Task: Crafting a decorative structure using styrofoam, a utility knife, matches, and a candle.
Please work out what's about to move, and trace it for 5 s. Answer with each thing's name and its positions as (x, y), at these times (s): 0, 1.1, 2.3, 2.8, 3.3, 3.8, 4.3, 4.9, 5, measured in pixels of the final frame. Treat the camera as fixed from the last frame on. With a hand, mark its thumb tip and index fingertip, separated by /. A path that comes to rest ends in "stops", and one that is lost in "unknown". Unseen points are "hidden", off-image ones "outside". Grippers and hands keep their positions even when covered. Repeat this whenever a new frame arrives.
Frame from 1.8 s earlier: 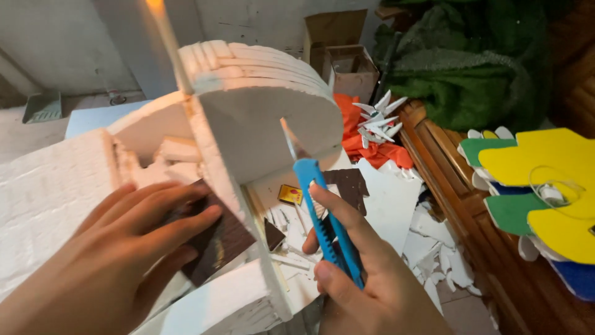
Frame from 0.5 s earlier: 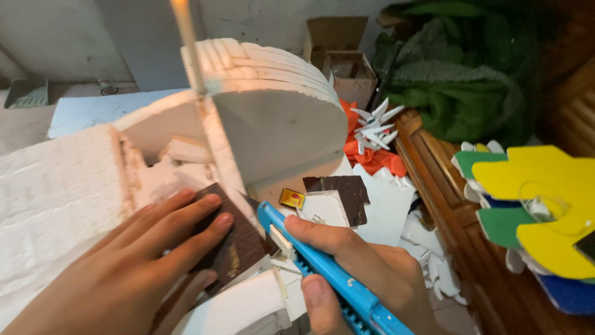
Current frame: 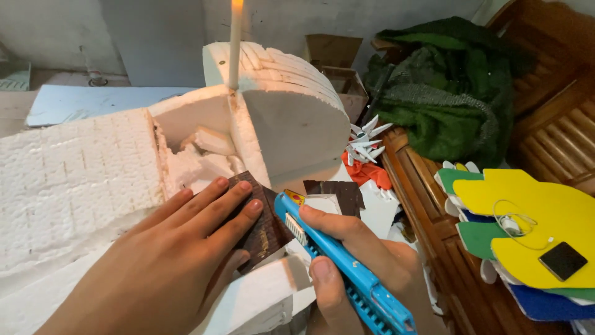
blue utility knife: (339, 261) (327, 281) (331, 300) (333, 308) (336, 310) (337, 309) (408, 303) (331, 215) (327, 214)
brown-faced styrofoam piece: (258, 223) (254, 226) (261, 224) (263, 224) (263, 225) (263, 224) (264, 220) (241, 215) (240, 214)
left hand: (247, 259)/(252, 204) (248, 258)/(252, 209) (251, 260)/(252, 208) (249, 258)/(252, 210) (250, 258)/(253, 211) (248, 258)/(252, 210) (252, 261)/(256, 209) (246, 238)/(216, 194) (234, 230)/(220, 183)
right hand: (322, 263)/(301, 218) (324, 301)/(315, 252) (327, 326)/(327, 285) (335, 327)/(335, 303) (345, 321)/(354, 305) (351, 318)/(356, 311) outside/(411, 302) (303, 224)/(298, 219) (290, 233)/(285, 221)

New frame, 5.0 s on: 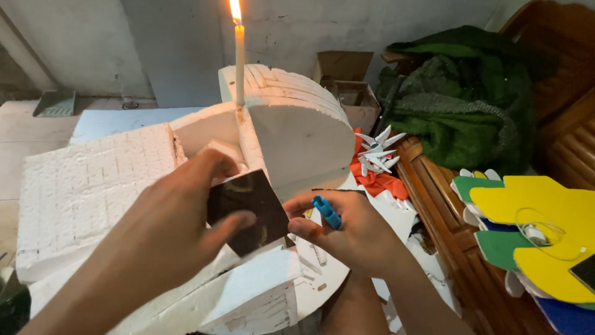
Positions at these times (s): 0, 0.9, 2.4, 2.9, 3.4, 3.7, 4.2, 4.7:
blue utility knife: (326, 212) (324, 202) (294, 205) (283, 211) (392, 184) (325, 205) (399, 200) (379, 219)
brown-faced styrofoam piece: (248, 212) (233, 207) (235, 216) (232, 221) (249, 225) (251, 225) (260, 226) (245, 216)
left hand: (242, 226)/(230, 185) (233, 201)/(241, 181) (228, 204)/(216, 185) (226, 217)/(230, 178) (226, 263)/(232, 222) (216, 269)/(229, 230) (219, 268)/(234, 229) (194, 285)/(198, 250)
right hand: (292, 229)/(289, 220) (294, 219)/(272, 210) (265, 236)/(262, 199) (256, 245)/(270, 221) (347, 178)/(340, 181) (290, 217)/(285, 215) (352, 192)/(333, 205) (397, 215)/(376, 212)

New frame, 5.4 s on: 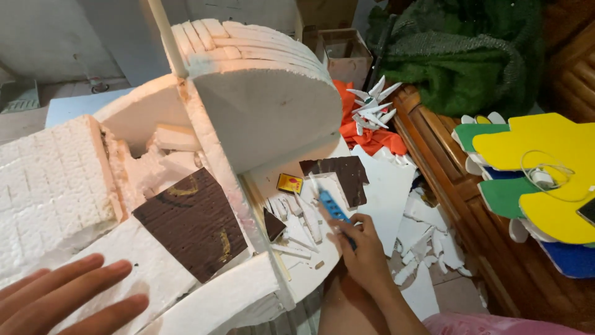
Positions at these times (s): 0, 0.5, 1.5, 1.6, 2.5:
blue utility knife: (334, 209) (337, 180) (331, 166) stops
thin translucent glue stick: hidden hidden hidden (337, 192) outside
left hand: (115, 334)/(142, 306) (165, 307)/(151, 264) (207, 252)/(188, 198) (219, 264)/(217, 209) (200, 276)/(210, 235)
right hand: (338, 239)/(332, 224) (343, 198)/(344, 179) (329, 192)/(333, 190) (331, 172)/(331, 166) outside

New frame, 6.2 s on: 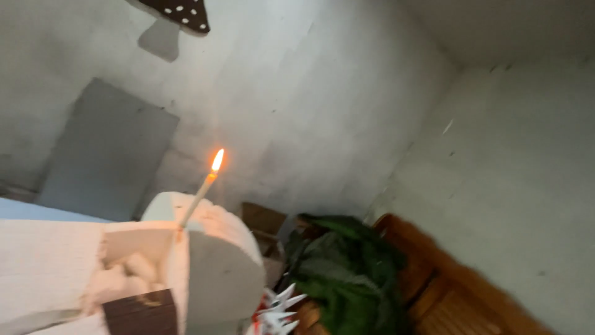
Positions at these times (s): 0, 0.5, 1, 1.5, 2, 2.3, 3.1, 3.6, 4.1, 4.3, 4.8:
thin translucent glue stick: hidden (299, 257) (233, 168) (229, 160) (232, 162) (232, 157) (231, 163) (229, 154) (231, 160) stops

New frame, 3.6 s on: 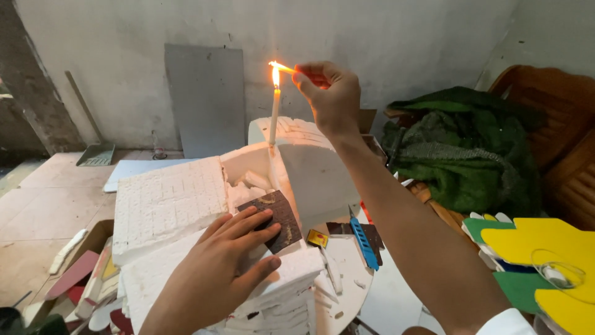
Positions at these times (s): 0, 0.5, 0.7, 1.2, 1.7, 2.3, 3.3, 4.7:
thin translucent glue stick: (286, 70) (290, 77) (288, 77) (288, 79) stops
left hand: (280, 259)/(278, 234) (280, 258)/(277, 234) (280, 259)/(277, 235) (281, 258)/(277, 233) (281, 258)/(278, 234) (281, 258)/(278, 235) (280, 259)/(277, 235) (252, 257)/(279, 241)

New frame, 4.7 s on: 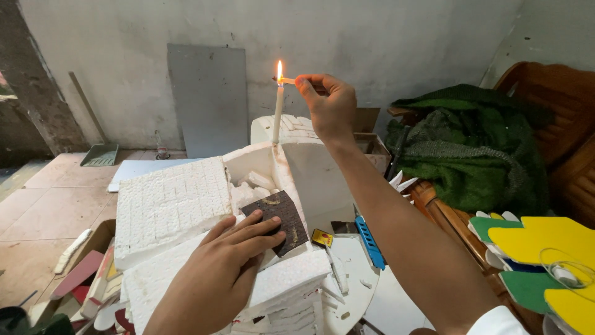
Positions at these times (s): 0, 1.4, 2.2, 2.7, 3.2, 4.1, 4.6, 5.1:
brown-faced styrofoam piece: (280, 221) (280, 221) (278, 228) (278, 228) (284, 219) (263, 226) (244, 232) (251, 231)
thin translucent glue stick: (289, 81) (316, 90) (350, 191) (338, 200) (343, 210) (350, 195) (290, 80) (281, 83)
left hand: (255, 258)/(282, 242) (219, 232)/(231, 202) (257, 225)/(257, 203) (257, 222)/(261, 201) (323, 244)/(264, 197) (276, 252)/(248, 181) (261, 265)/(229, 191) (267, 262)/(238, 191)
right hand: (300, 82)/(299, 81) (333, 95)/(332, 90) (366, 195)/(362, 191) (355, 205)/(350, 199) (362, 220)/(356, 211) (368, 203)/(369, 191) (301, 87)/(302, 80) (292, 88)/(292, 80)

